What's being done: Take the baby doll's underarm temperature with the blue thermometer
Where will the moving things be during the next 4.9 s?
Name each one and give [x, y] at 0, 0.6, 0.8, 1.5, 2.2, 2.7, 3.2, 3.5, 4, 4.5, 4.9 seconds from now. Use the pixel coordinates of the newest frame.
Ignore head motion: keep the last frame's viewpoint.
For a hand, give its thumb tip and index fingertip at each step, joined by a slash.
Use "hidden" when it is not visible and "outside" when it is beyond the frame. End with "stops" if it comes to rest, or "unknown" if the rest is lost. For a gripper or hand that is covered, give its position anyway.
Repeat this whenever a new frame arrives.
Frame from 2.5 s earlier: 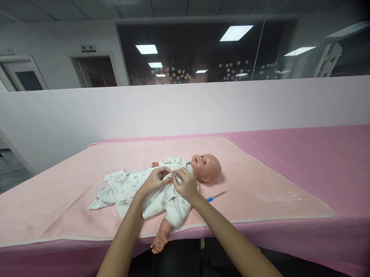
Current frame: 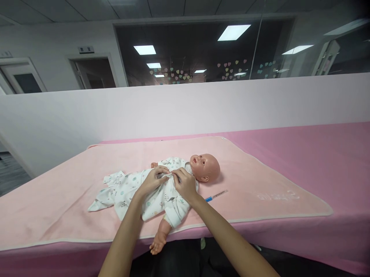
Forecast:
left hand: [169, 178]/[171, 175] [168, 179]/[170, 178] [168, 178]/[170, 177] [171, 178]/[172, 177] [170, 184]/[172, 181] [170, 181]/[171, 178] [169, 182]/[171, 177] [159, 182]/[161, 178] [156, 190]/[158, 186] [152, 191]/[151, 193] [153, 190]/[153, 191]
right hand: [176, 175]/[171, 174] [176, 175]/[171, 174] [176, 175]/[171, 174] [177, 175]/[172, 175] [176, 176]/[171, 175] [176, 175]/[171, 174] [177, 174]/[171, 174] [174, 176]/[168, 174] [160, 184]/[157, 184] [158, 188]/[156, 187] [160, 184]/[158, 185]

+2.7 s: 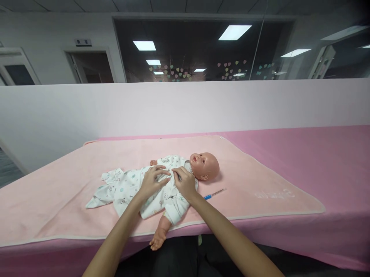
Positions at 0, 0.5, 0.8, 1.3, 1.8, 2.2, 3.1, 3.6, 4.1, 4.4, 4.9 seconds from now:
left hand: [170, 179]/[170, 176] [169, 180]/[171, 175] [159, 180]/[161, 176] [155, 187]/[158, 184] [152, 189]/[151, 190] [153, 187]/[153, 188] [153, 187]/[157, 183] [157, 185]/[158, 183] [158, 187]/[160, 183] [158, 187]/[159, 184] [135, 184]/[137, 181]
right hand: [176, 173]/[171, 172] [177, 172]/[171, 171] [174, 174]/[168, 172] [160, 182]/[156, 181] [158, 185]/[156, 184] [160, 182]/[158, 182] [161, 180]/[159, 181] [162, 180]/[159, 179] [163, 180]/[158, 180] [163, 179]/[158, 180] [166, 176]/[164, 170]

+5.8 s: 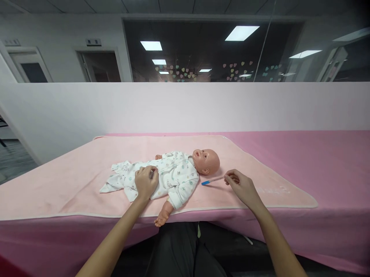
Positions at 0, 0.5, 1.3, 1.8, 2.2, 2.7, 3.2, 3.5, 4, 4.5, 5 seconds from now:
blue thermometer: [213, 180] [213, 176] [210, 145] [194, 154] [197, 154] [190, 158] [189, 162] [186, 149] [186, 145] [185, 150] [181, 149]
left hand: [156, 171]/[158, 172] [155, 171]/[157, 172] [156, 171]/[157, 172] [156, 171]/[157, 171] [156, 171]/[157, 171] [156, 170]/[157, 172] [154, 169]/[150, 162] [154, 169]/[154, 164] stops
right hand: [226, 177]/[225, 178] [215, 165]/[217, 166] [210, 149]/[221, 158] [203, 152]/[214, 159] [202, 150]/[213, 156] [202, 147]/[210, 155] [198, 148]/[205, 156] [194, 148]/[201, 157] [194, 144]/[201, 152] [193, 145]/[202, 153] [193, 144]/[200, 151]

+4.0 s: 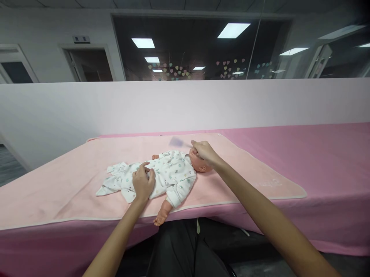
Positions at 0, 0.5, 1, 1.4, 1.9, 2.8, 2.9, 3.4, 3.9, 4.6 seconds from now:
blue thermometer: [182, 144] [181, 149] [178, 148] [190, 148] [205, 184] stops
left hand: [152, 170]/[150, 164] [152, 170]/[151, 164] [152, 170]/[152, 165] [152, 170]/[151, 165] [184, 159]/[186, 158] [178, 163]/[178, 164] [178, 163]/[177, 165] [178, 164]/[176, 169] [173, 167]/[173, 163] [168, 171]/[170, 168]
right hand: [191, 142]/[198, 150] [190, 144]/[199, 151] [190, 143]/[196, 150] [197, 147]/[205, 155] [211, 172]/[216, 178] [183, 164]/[178, 158] [183, 164]/[179, 158] [183, 163]/[181, 163] [185, 162]/[184, 161] [175, 167]/[168, 165]

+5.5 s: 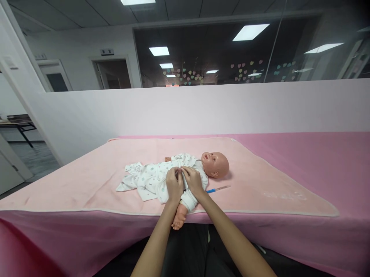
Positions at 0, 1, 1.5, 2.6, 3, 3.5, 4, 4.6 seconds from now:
blue thermometer: [217, 189] [217, 189] [217, 189] [217, 189] [218, 188] [215, 160] hidden hidden
left hand: [179, 172]/[181, 171] [170, 176]/[172, 173] [171, 175]/[174, 173] [178, 165]/[180, 160] [191, 170]/[191, 168] [178, 148]/[180, 145] [181, 152]/[184, 151] [156, 169]/[158, 169]
right hand: [183, 170]/[179, 169] [185, 169]/[181, 169] [185, 169]/[182, 169] [230, 185]/[225, 182] [230, 187]/[226, 185] [225, 160]/[220, 160] [187, 155]/[185, 157] [200, 162]/[196, 164]

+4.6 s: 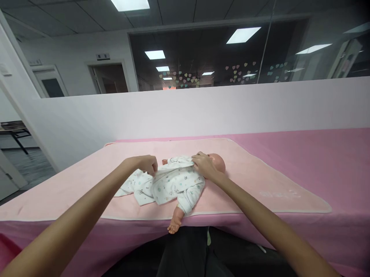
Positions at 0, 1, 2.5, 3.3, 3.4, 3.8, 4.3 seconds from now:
left hand: [153, 173]/[154, 173] [175, 160]/[171, 162] [162, 163]/[163, 157] [164, 162]/[165, 158] stops
right hand: [196, 164]/[193, 166] [226, 155]/[221, 157] unknown

